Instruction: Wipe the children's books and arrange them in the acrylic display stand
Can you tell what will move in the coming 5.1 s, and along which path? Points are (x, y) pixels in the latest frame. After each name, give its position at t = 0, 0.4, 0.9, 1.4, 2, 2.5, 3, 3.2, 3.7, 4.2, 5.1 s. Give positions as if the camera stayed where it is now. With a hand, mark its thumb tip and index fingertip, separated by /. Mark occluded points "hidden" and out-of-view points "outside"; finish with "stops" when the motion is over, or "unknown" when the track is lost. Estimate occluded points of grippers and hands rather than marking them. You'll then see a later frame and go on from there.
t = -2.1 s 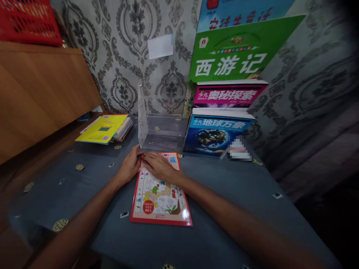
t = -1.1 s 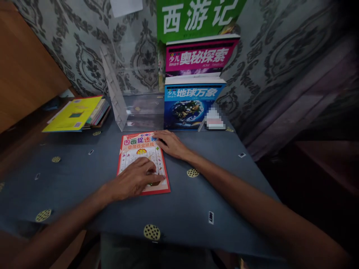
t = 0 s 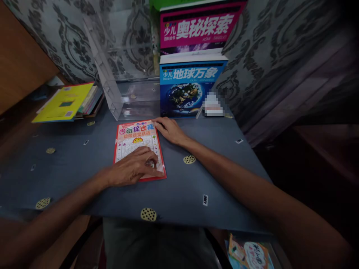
red-bordered picture book: (139, 149) (139, 149) (139, 149) (138, 152) (127, 156) (125, 156) (128, 154) (126, 154) (126, 154) (126, 157) (125, 150)
left hand: (150, 168)/(165, 179) (123, 145)/(133, 142) (120, 145)/(125, 137) (121, 143)/(124, 135) (127, 135)/(131, 132) (157, 137)/(150, 136) (156, 136)/(152, 138) (156, 135)/(152, 137) (157, 137)/(151, 138) (126, 143)/(129, 136) (131, 184)/(140, 166)
right hand: (154, 124)/(150, 123) (133, 158)/(133, 160) (137, 181)/(128, 162) (145, 143)/(144, 131) (152, 154)/(145, 147) (166, 128)/(158, 122) (168, 127)/(160, 120) (168, 126)/(160, 120) (167, 127)/(158, 123) (154, 137)/(151, 138) (148, 136)/(144, 133)

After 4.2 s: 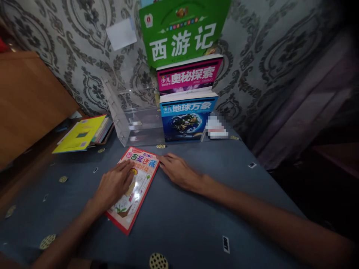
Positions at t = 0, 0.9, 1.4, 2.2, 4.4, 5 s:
red-bordered picture book: (132, 186) (131, 180) (131, 182) (131, 184) (128, 184) (125, 167)
left hand: (132, 172)/(135, 164) (136, 220)/(146, 198) (135, 220)/(143, 209) (134, 221)/(142, 210) unknown
right hand: (160, 164)/(156, 164) (153, 163)/(150, 159) (153, 216)/(139, 213) (152, 220)/(139, 216) (141, 183)/(145, 162) (149, 171)/(152, 173)

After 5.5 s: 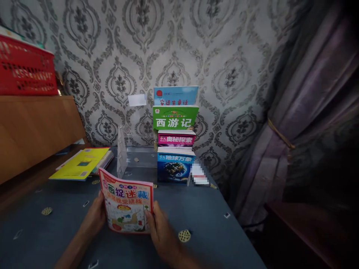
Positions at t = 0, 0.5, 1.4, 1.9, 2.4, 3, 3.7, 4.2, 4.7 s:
red-bordered picture book: (127, 205) (130, 207) (133, 203) (134, 198) (130, 170) (129, 105) (123, 87) (131, 94) (134, 104)
right hand: (146, 212)/(143, 211) (147, 216)/(145, 204) (148, 206)/(144, 200) (150, 197)/(144, 191) (142, 173)/(139, 172) (140, 110)/(137, 111) (134, 95)/(132, 95) (144, 95)/(142, 97) (140, 96)/(140, 99)

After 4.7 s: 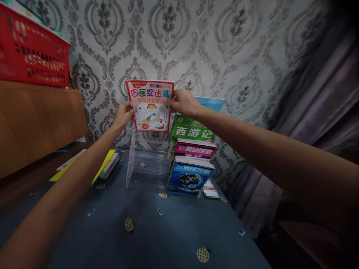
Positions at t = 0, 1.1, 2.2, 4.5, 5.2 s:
red-bordered picture book: (151, 107) (153, 116) stops
yellow book with red edge: (84, 164) (84, 164) (84, 164) outside (136, 256)
left hand: (138, 109)/(136, 108) (139, 115)/(138, 117) (119, 127)/(122, 125) outside outside
right hand: (166, 102)/(165, 104) (162, 116)/(155, 118) (155, 197)/(152, 201) (157, 233)/(149, 229) (157, 232)/(150, 221)

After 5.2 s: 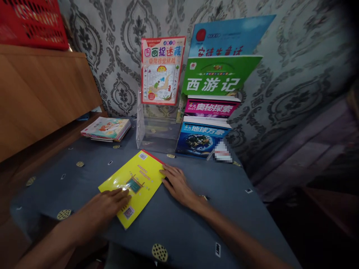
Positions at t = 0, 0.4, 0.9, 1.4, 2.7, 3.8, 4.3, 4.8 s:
left hand: (110, 212)/(131, 200) (150, 169)/(153, 168) (164, 163)/(165, 165) (168, 174)/(164, 170) (168, 171)/(163, 174) (157, 171)/(163, 166) (155, 167)/(161, 163) (153, 168)/(158, 165)
right hand: (163, 180)/(157, 173) (170, 178)/(163, 172) (176, 173)/(170, 170) (177, 173)/(170, 169) (178, 173)/(170, 164) (174, 173)/(165, 165) (171, 165)/(165, 159) (159, 190)/(149, 182)

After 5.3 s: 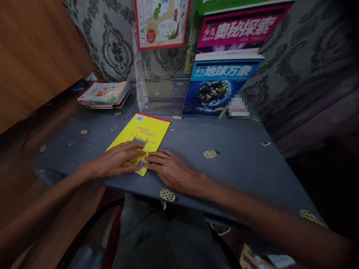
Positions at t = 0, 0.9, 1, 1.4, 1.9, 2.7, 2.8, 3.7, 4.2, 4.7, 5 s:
yellow book with red edge: (139, 141) (138, 140) (138, 140) (138, 140) (137, 142) (140, 141) (140, 141) (136, 143) (137, 132) (138, 130) (139, 130)
left hand: (138, 167)/(147, 155) (140, 169)/(148, 164) (141, 168)/(148, 163) (142, 168)/(147, 164) (140, 168)/(147, 164) (134, 150)/(139, 142) (132, 147)/(136, 139) (137, 159)/(134, 151) (144, 143)/(139, 141) (160, 143)/(154, 142) (158, 142)/(154, 142)
right hand: (154, 169)/(141, 167) (160, 165)/(148, 167) (160, 166)/(148, 167) (159, 166)/(148, 167) (156, 174)/(146, 175) (155, 178)/(145, 174) (155, 177)/(146, 174) (175, 157)/(166, 155) (174, 143)/(166, 140) (178, 142)/(166, 137) (182, 135)/(170, 127)

